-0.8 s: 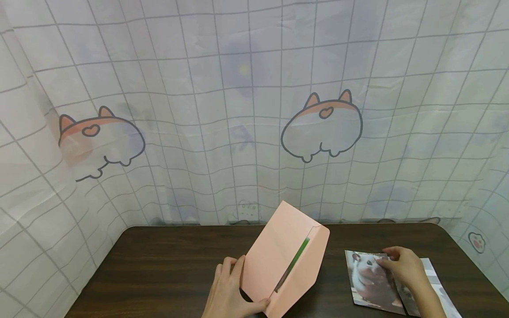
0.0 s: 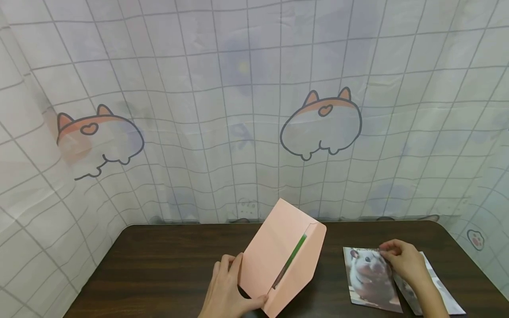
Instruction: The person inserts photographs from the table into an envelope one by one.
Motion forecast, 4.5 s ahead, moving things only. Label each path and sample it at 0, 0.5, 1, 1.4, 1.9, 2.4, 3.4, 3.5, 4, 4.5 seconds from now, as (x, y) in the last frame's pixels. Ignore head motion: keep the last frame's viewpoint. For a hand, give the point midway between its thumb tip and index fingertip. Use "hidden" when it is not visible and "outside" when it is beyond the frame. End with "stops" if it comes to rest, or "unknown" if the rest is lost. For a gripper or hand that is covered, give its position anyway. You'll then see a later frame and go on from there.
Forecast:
pink envelope: (281, 256) (279, 256) (277, 255) (275, 254) (271, 252) (268, 251) (266, 250) (266, 250) (269, 250) (271, 252)
hamster photograph: (370, 279) (368, 278) (360, 273) (355, 270) (350, 265) (346, 264) (335, 265) (334, 265) (324, 266) (316, 268)
left hand: (256, 269) (255, 268) (252, 267) (250, 266) (249, 265) (246, 266) (245, 267) (245, 266) (247, 266) (249, 266)
right hand: (375, 245) (375, 245) (373, 243) (370, 241) (367, 238) (365, 237) (355, 236) (354, 236) (345, 236) (336, 238)

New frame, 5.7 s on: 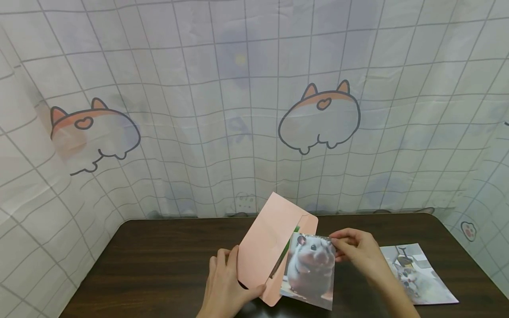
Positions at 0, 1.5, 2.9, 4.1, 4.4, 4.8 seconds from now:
hamster photograph: (309, 269) (302, 263) (303, 258) (296, 260) stops
right hand: (327, 236) (323, 231) (322, 229) (311, 238) (309, 239) (306, 239)

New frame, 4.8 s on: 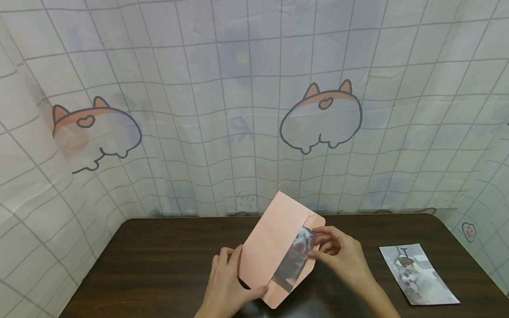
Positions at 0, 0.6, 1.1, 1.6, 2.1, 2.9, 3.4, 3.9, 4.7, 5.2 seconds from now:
hamster photograph: (294, 258) (293, 259) (292, 259) (291, 257) (292, 258) (292, 255) (292, 252) (294, 250) stops
right hand: (307, 238) (303, 238) (301, 240) (298, 245) (296, 244) (293, 245) (291, 247) (295, 249) (292, 252) (294, 248)

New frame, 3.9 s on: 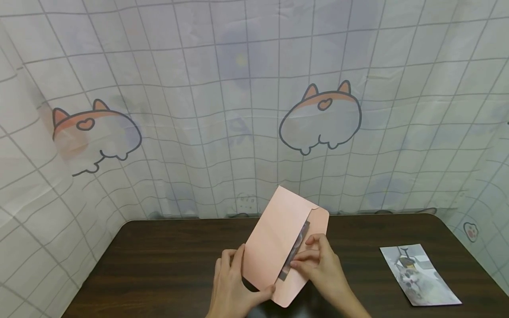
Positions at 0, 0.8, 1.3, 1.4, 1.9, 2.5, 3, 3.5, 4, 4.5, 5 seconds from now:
pink envelope: (282, 245) (285, 244) (286, 245) (286, 245) (287, 246) (284, 246) (283, 248) (283, 250) (281, 254) (279, 256) (274, 254)
hamster photograph: (294, 251) (296, 251) (297, 249) (297, 249) (297, 249) (295, 249) (294, 252) (293, 255) (290, 258) (288, 262) (285, 258)
left hand: (258, 260) (260, 259) (261, 260) (261, 260) (261, 260) (259, 259) (257, 260) (256, 260) (254, 262) (252, 266) (249, 265)
right hand: (295, 250) (292, 253) (295, 249) (295, 249) (291, 251) (295, 244) (309, 235) (318, 229) (326, 226) (339, 226) (350, 224)

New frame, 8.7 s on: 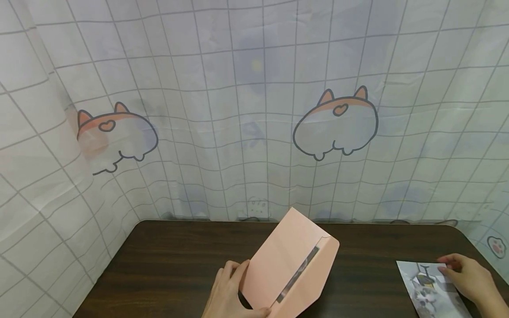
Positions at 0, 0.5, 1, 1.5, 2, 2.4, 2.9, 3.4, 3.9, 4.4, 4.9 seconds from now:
pink envelope: (289, 266) (289, 267) (285, 264) (284, 263) (282, 262) (281, 261) (280, 261) stops
hamster photograph: (298, 274) (299, 275) (296, 271) (295, 269) (292, 268) (292, 268) (291, 267) (288, 265) stops
cat photograph: hidden hidden (421, 289) (410, 285) (401, 282) (394, 279) (385, 274) (375, 272) (367, 271) (362, 270) (358, 271)
left hand: (261, 276) (261, 276) (259, 275) (257, 274) (256, 273) (255, 272) (254, 272) (252, 271) stops

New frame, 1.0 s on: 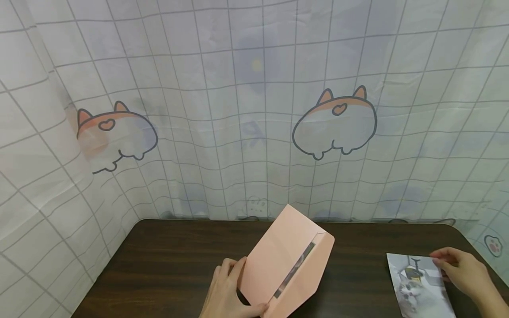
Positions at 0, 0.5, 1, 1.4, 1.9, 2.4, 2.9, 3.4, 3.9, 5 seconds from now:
pink envelope: (285, 262) (283, 262) (281, 260) (280, 260) (279, 260) (277, 259) stops
hamster photograph: (295, 269) (294, 268) (291, 267) (291, 266) (290, 265) (288, 263) stops
cat photograph: (419, 287) (408, 284) (399, 281) (392, 278) (383, 273) (374, 270) (365, 269) (361, 269) (356, 269) (329, 279)
left hand: (258, 273) (257, 272) (255, 272) (254, 271) (253, 271) (251, 269) stops
right hand: (425, 255) (417, 251) (410, 248) (404, 245) (400, 242) (394, 243) (386, 243) (383, 243) (379, 244) (352, 250)

